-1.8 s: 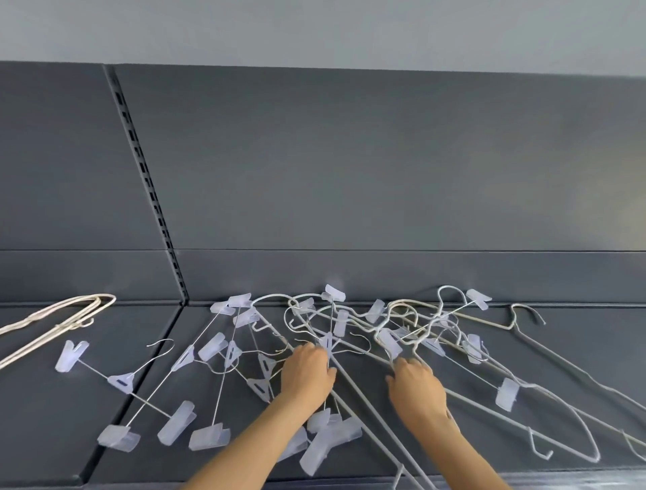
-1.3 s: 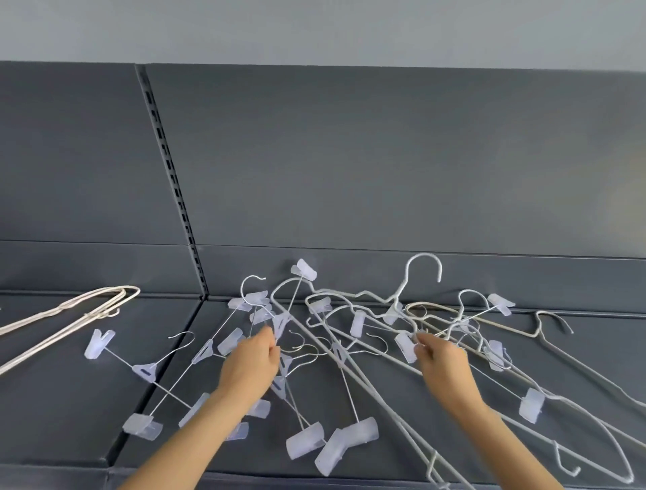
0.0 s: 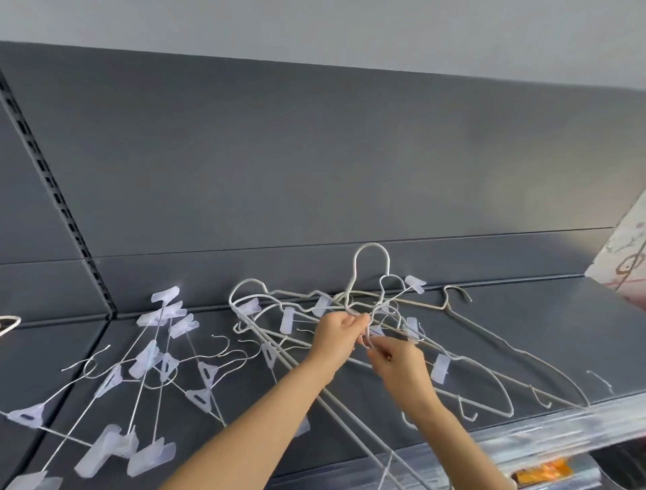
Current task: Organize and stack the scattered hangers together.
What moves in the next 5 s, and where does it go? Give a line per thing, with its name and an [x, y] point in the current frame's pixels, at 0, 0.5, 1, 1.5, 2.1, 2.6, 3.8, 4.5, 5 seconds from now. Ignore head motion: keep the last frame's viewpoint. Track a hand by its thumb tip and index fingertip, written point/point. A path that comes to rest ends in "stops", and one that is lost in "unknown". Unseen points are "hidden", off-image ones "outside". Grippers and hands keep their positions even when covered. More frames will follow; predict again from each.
bunch of white hangers: [358, 349] [352, 355] [352, 349] [346, 337] [274, 309] [118, 329] outside outside outside
left hand: [366, 316]/[366, 334] [372, 334]/[375, 343] [367, 349]/[358, 334] [361, 324]/[360, 324] [265, 286]/[265, 278] [136, 293]/[135, 290] outside outside outside
right hand: [372, 350]/[375, 368] [445, 350]/[441, 359] [434, 330]/[433, 338] [440, 321]/[434, 326] [370, 310]/[355, 318] [153, 336]/[166, 333] outside outside outside

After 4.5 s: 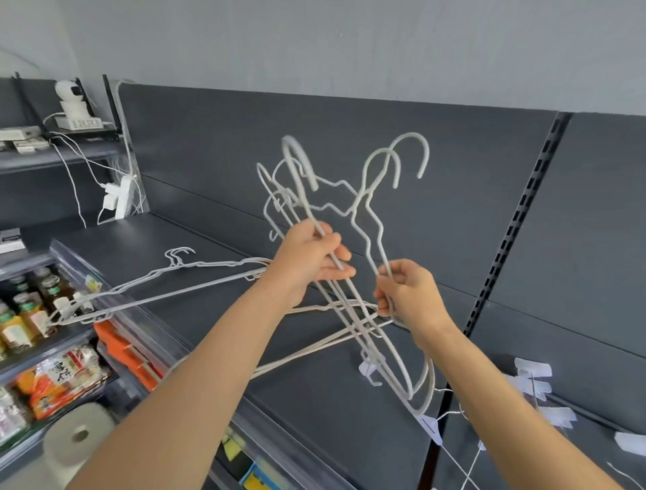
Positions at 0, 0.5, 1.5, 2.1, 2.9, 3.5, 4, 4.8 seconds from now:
bunch of white hangers: [348, 268] [343, 273] [310, 285] [208, 258] [180, 274] [163, 266] stops
left hand: [335, 234]/[335, 236] [304, 232]/[304, 238] [331, 265]/[331, 272] [167, 248]/[177, 235] [128, 276]/[133, 280] [176, 268]/[178, 260] [275, 286]/[281, 280] [509, 445]/[504, 427]
right hand: [381, 280]/[377, 276] [400, 296]/[394, 293] [331, 300]/[334, 288] [269, 266]/[264, 265] [260, 279]/[266, 264] [260, 285]/[270, 271] [319, 311]/[331, 292] outside

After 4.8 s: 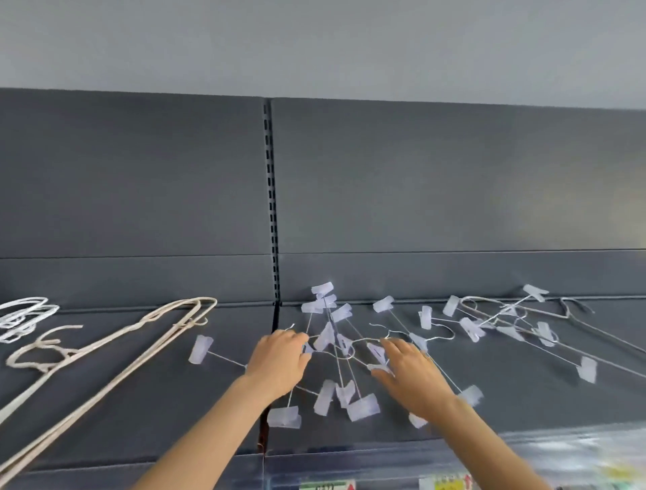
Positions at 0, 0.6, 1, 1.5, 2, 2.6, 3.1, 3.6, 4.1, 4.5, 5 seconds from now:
single beige hanger: [565, 333] [565, 333] [565, 333] [565, 333] [569, 339] [573, 324] [577, 314] [610, 279] [619, 265] [598, 254] [569, 270]
wire hanger with translucent clips: [507, 310] [507, 310] [507, 310] [508, 312] [491, 301] [515, 318] [494, 321] [530, 320] [524, 321] [545, 344] [545, 344]
left hand: [308, 345]/[306, 335] [433, 328]/[429, 323] [481, 317]/[479, 327] [511, 322]/[500, 316] [478, 303]/[488, 302] [491, 308]/[500, 312] [478, 322]/[481, 327] [510, 328]/[520, 333] [495, 325]/[500, 329] [514, 330]/[494, 319] [515, 273]/[514, 276]
right hand: [371, 363]/[377, 332] [505, 359]/[512, 336] [571, 354]/[576, 338] [623, 342]/[635, 342] [615, 330]/[610, 337] [624, 313]/[613, 316] [631, 304]/[621, 304] outside outside outside [630, 255]/[620, 251]

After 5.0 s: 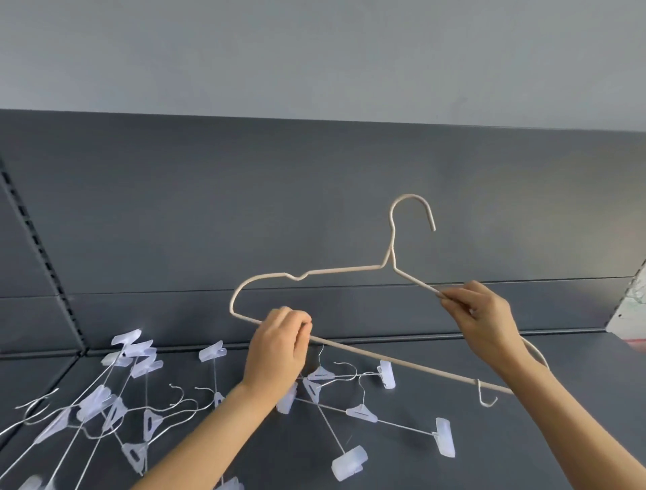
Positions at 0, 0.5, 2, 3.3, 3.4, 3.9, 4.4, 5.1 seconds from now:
single beige hanger: [389, 315] [329, 353] outside hidden hidden hidden hidden hidden
left hand: [303, 324]/[305, 327] [224, 341]/[230, 328] outside outside outside outside outside outside
right hand: [444, 299]/[436, 294] [385, 327]/[375, 325] outside outside outside outside outside outside

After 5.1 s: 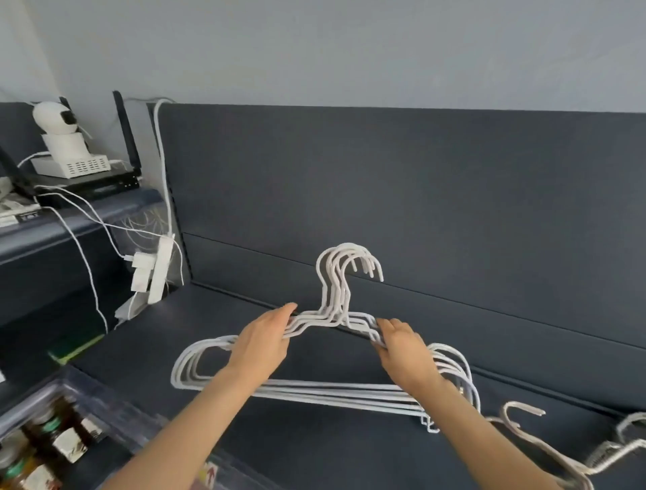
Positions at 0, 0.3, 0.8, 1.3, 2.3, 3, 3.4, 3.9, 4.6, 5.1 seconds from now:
bunch of white hangers: [328, 359] [341, 344] [346, 342] [354, 352] [349, 340] [232, 336] [224, 351] [223, 354] stops
left hand: [285, 328]/[293, 297] [299, 323]/[306, 308] [325, 329]/[306, 292] [328, 323]/[326, 297] [306, 315]/[319, 304] [208, 301]/[212, 304] [203, 320]/[209, 323] [196, 324]/[201, 327] [217, 324]/[225, 297] [300, 345]/[305, 321]
right hand: [375, 337]/[375, 318] [386, 337]/[381, 321] [369, 341]/[387, 302] [374, 349]/[392, 309] [401, 342]/[393, 304] [278, 332]/[274, 323] [264, 345]/[266, 340] [266, 349]/[265, 344] [253, 342]/[277, 322] [345, 374]/[367, 345]

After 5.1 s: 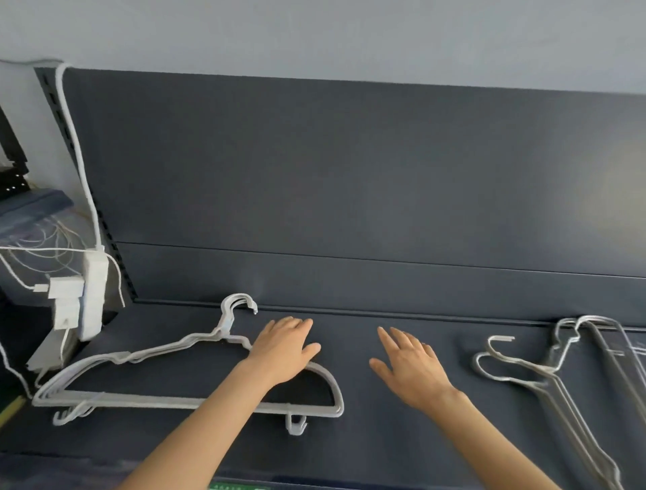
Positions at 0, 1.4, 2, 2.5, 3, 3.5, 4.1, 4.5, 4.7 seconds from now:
stack of beige hangers: [591, 389] [583, 417] [529, 405] [602, 360] [610, 377] [623, 375] [627, 382] [622, 382] [621, 370]
left hand: [317, 338]/[311, 313] [489, 399]/[482, 388] [463, 370]/[454, 373] [526, 320]/[521, 329] [539, 338]/[533, 322] [540, 337]/[547, 318] [521, 347]/[524, 313] [512, 346]/[518, 318] [518, 341]/[525, 311]
right hand: [371, 354]/[379, 321] [585, 380]/[565, 360] [511, 361]/[502, 357] [583, 328]/[559, 319] [577, 347]/[558, 315] [589, 365]/[581, 333] [622, 384]/[606, 351] [622, 383]/[608, 361] [627, 360]/[606, 347]

